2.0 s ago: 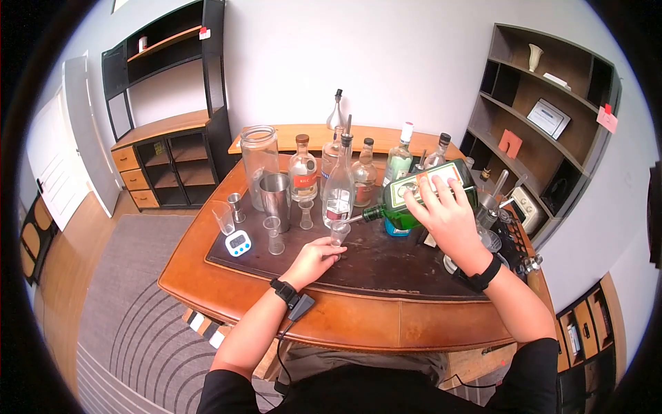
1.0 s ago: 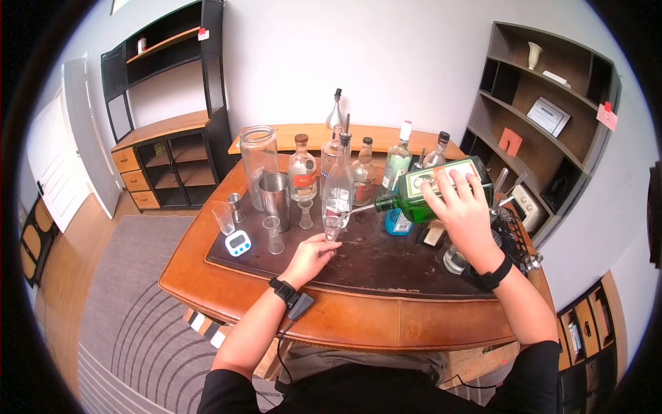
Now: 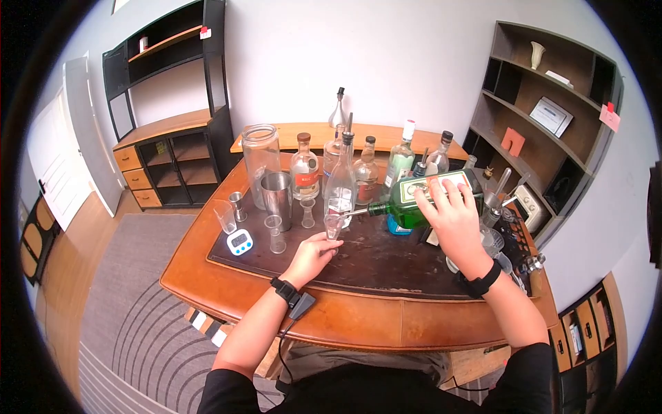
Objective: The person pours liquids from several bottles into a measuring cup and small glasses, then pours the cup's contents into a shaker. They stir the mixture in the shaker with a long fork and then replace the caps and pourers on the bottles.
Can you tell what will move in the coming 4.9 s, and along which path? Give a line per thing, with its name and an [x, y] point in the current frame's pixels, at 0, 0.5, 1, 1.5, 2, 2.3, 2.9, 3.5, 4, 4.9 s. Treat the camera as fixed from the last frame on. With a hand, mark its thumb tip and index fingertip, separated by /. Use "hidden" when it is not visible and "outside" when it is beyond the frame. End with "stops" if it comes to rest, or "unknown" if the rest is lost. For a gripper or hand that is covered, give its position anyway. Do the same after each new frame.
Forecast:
green square liquor bottle: [426, 201] [417, 213] [414, 219] [403, 225] [415, 235] [415, 233] [415, 233] [416, 232] [409, 235] [419, 226]
clear measuring jigger: [333, 230] [331, 228] [332, 228] [330, 228] [328, 227] [326, 224] [286, 183] [315, 205] [338, 223] [334, 225]
left hand: [334, 253]/[342, 241] [332, 251]/[340, 239] [332, 251]/[340, 239] [330, 249]/[338, 238] [331, 250]/[338, 238] [330, 247]/[337, 235] [303, 198]/[301, 186] [289, 169]/[294, 162] [344, 248]/[350, 233] [340, 247]/[348, 233]
right hand: [434, 209]/[423, 189] [423, 221]/[415, 201] [423, 226]/[414, 206] [406, 251]/[421, 218] [403, 248]/[429, 228] [404, 247]/[428, 228] [405, 248]/[428, 229] [404, 248]/[429, 229] [405, 251]/[418, 226] [432, 254]/[437, 211]

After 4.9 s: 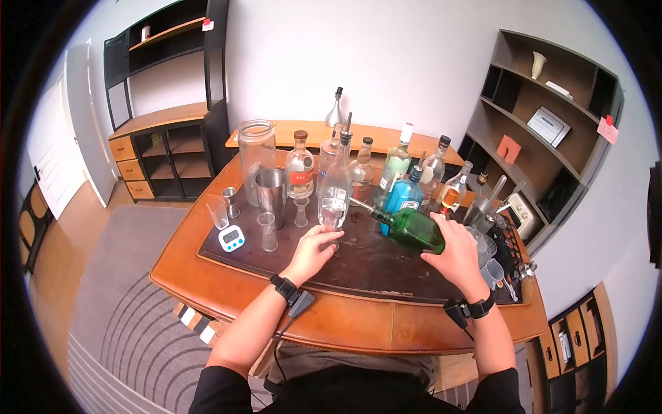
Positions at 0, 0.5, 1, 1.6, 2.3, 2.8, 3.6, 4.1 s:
right hand: [426, 257]/[433, 215] [436, 243]/[431, 208] [437, 241]/[430, 207] [438, 240]/[428, 207] [437, 243]/[429, 208] [408, 258]/[426, 227] [400, 251]/[448, 225] [401, 252]/[432, 224]

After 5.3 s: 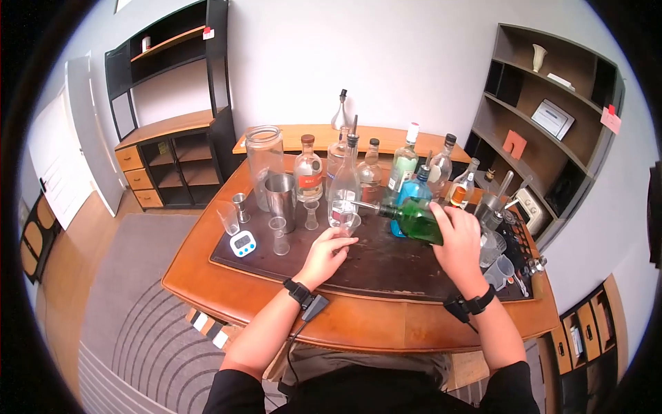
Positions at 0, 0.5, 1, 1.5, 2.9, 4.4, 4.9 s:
green square liquor bottle: [420, 220] [434, 214] [438, 208] [444, 205] [445, 202] [412, 225] [383, 219]
right hand: [444, 237]/[436, 204] [451, 219]/[432, 198] [449, 214]/[430, 194] [456, 212]/[438, 190] [457, 208]/[439, 186] [422, 251]/[429, 216] [375, 231]/[399, 212]

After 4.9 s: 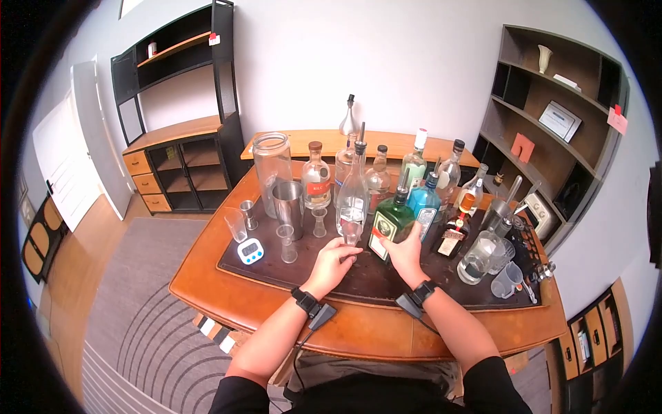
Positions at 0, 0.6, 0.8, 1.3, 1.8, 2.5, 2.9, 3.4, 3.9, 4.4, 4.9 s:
green square liquor bottle: [391, 227] [390, 209] stops
clear measuring jigger: [352, 236] [353, 237] [353, 236] [350, 236] [350, 237] [311, 195] [295, 189] [293, 187] [317, 233] stops
left hand: [354, 258]/[360, 248] [353, 260]/[361, 250] [354, 260]/[361, 251] [354, 260]/[359, 250] [354, 260]/[360, 250] [330, 216]/[329, 202] [292, 181]/[298, 178] [288, 181]/[302, 175] [335, 248]/[322, 236] [371, 284]/[363, 269] [301, 201]/[280, 170]
right hand: [383, 238]/[407, 220] [391, 265]/[400, 247] [425, 286]/[426, 276] [442, 282]/[443, 280] stops

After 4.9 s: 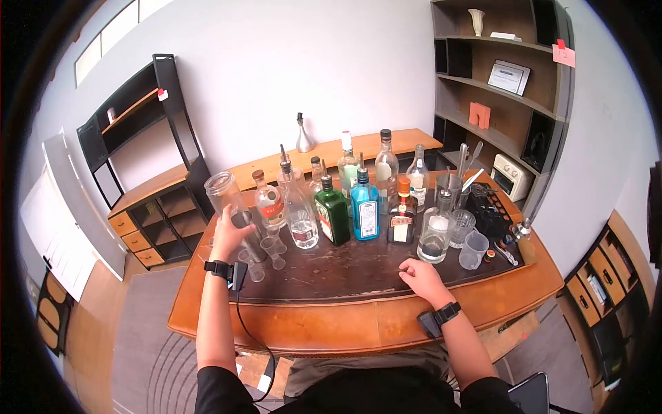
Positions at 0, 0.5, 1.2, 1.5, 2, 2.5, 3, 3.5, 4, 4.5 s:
steel shaker tin: [248, 235] [239, 215] [318, 249] stops
ribbed glass tumbler: [460, 228] [460, 228] [460, 228] [460, 228] [460, 228] [460, 228] [460, 228] [460, 225] [441, 264] [367, 284]
left hand: [250, 226]/[228, 204] [240, 208]/[212, 186] [325, 250]/[295, 216] [331, 259]/[307, 227] [336, 269]/[315, 238] stops

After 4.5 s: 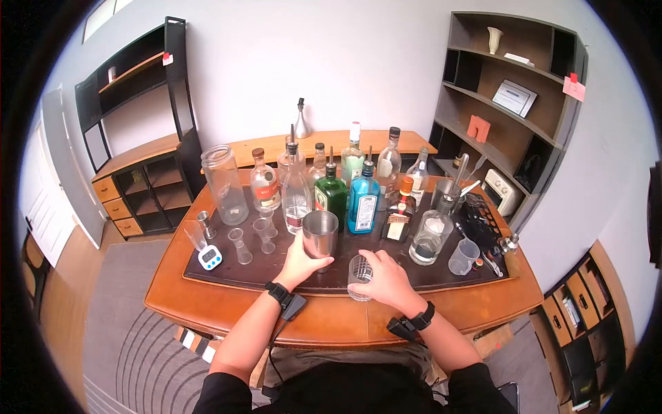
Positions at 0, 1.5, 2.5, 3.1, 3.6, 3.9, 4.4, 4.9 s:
long bar spoon with fork end: [472, 174] [472, 174] [484, 135] [367, 211] [361, 214] [362, 212] [362, 209] [366, 205]
right hand: [354, 288]/[364, 252] [431, 233]/[432, 239] [503, 119]/[491, 132] [352, 211]/[347, 221] [351, 214]/[349, 228] [353, 210]/[352, 223] [353, 208]/[350, 225] [355, 203]/[352, 220]

